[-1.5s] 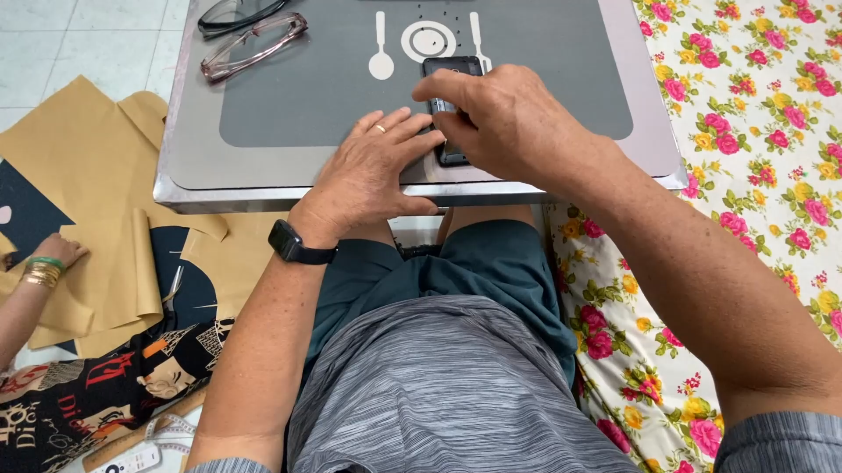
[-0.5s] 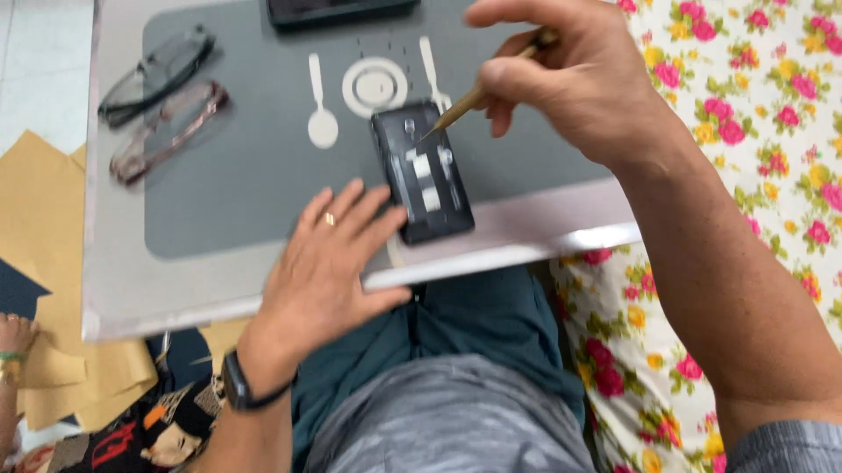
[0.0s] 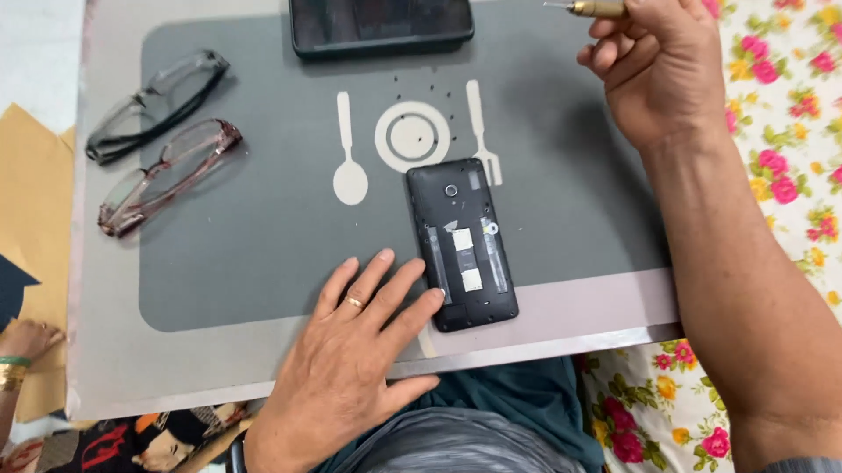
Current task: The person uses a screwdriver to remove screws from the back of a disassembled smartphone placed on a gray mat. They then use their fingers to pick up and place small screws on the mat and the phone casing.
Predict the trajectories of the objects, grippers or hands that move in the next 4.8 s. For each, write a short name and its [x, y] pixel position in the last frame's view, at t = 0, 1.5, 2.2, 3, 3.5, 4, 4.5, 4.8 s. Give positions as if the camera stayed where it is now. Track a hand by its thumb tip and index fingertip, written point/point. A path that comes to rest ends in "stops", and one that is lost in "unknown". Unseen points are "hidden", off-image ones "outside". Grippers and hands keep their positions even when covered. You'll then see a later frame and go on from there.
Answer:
gold precision screwdriver: [603, 8] [543, 57] [457, 46] [479, 66] [485, 126] [480, 132] stops
left hand: [433, 380]/[439, 295] [438, 376]/[442, 332] [435, 380]/[439, 328] [436, 381]/[436, 324] stops
right hand: [627, 1]/[624, 16] [544, 49]/[551, 3] [454, 36]/[459, 7] [480, 59]/[488, 18] [486, 132]/[487, 77] [475, 137]/[477, 86] stops

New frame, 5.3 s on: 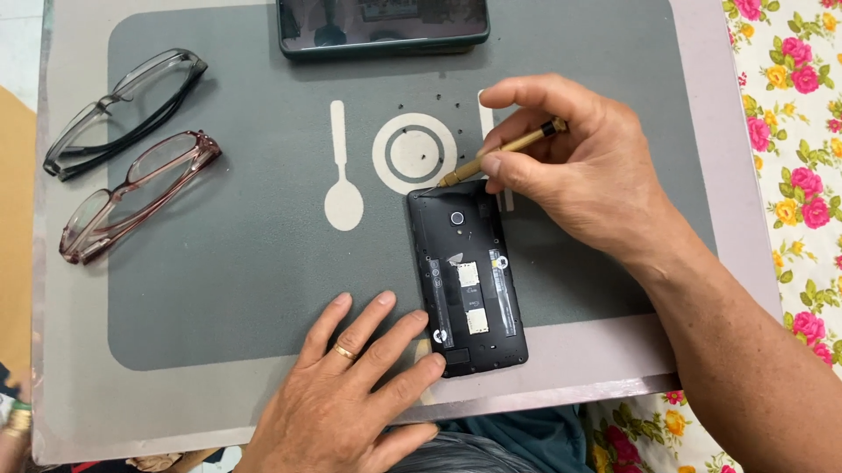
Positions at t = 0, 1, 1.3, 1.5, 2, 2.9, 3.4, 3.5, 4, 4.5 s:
gold precision screwdriver: [493, 155] [475, 183] [476, 181] [476, 183] [467, 189] [495, 186] [496, 191] [502, 189] [495, 186] [506, 174]
right hand: [489, 160]/[481, 106] [479, 183]/[444, 157] [485, 182]/[452, 155] [487, 179]/[453, 163] [490, 184]/[452, 185] [502, 190]/[502, 173] [519, 198]/[512, 188] [522, 201]/[524, 186] [521, 206]/[519, 185] [540, 184]/[512, 163]

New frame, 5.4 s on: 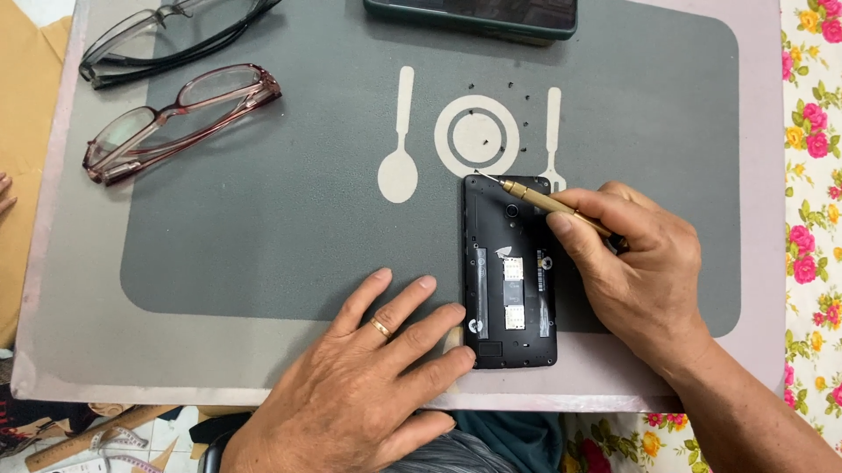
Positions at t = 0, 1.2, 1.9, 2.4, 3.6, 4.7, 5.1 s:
left hand: [451, 419]/[462, 358] [454, 415]/[459, 361] [424, 450]/[434, 374] [434, 222]/[441, 183] [433, 195]/[441, 188] stops

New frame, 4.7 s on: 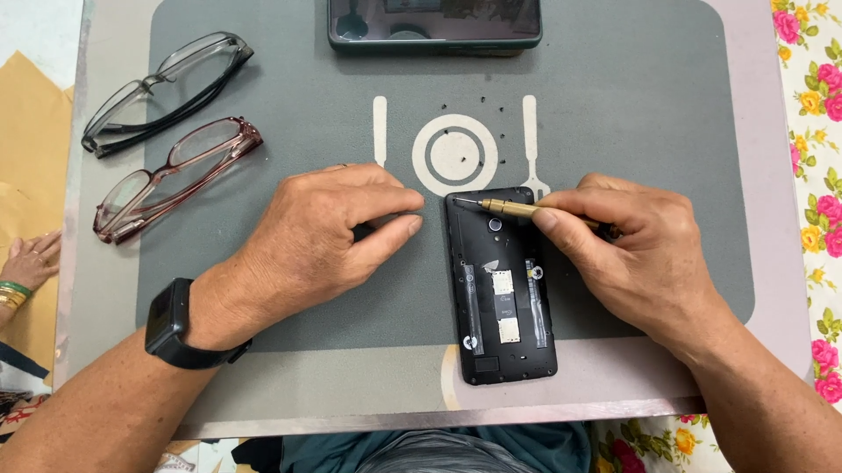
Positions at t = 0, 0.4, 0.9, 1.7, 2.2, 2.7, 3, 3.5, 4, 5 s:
gold precision screwdriver: [531, 213] [530, 213] [529, 212] [531, 214] [490, 204] [447, 195] [443, 200] [451, 188] [453, 180] hidden
left hand: [413, 218]/[421, 212] [413, 219]/[422, 211] [413, 221]/[422, 210] [412, 220]/[420, 211] [408, 212]/[416, 207] [398, 204]/[409, 201] [398, 223]/[409, 209] [519, 406]/[518, 358] [507, 387]/[518, 344] [513, 387]/[522, 336]
right hand: [543, 208]/[539, 225] [544, 207]/[541, 224] [543, 206]/[541, 225] [536, 211]/[528, 209] [484, 185]/[514, 223] [459, 164]/[441, 153] [467, 164]/[414, 119] [443, 132]/[428, 116] [466, 125]/[424, 69] [442, 110]/[421, 69]

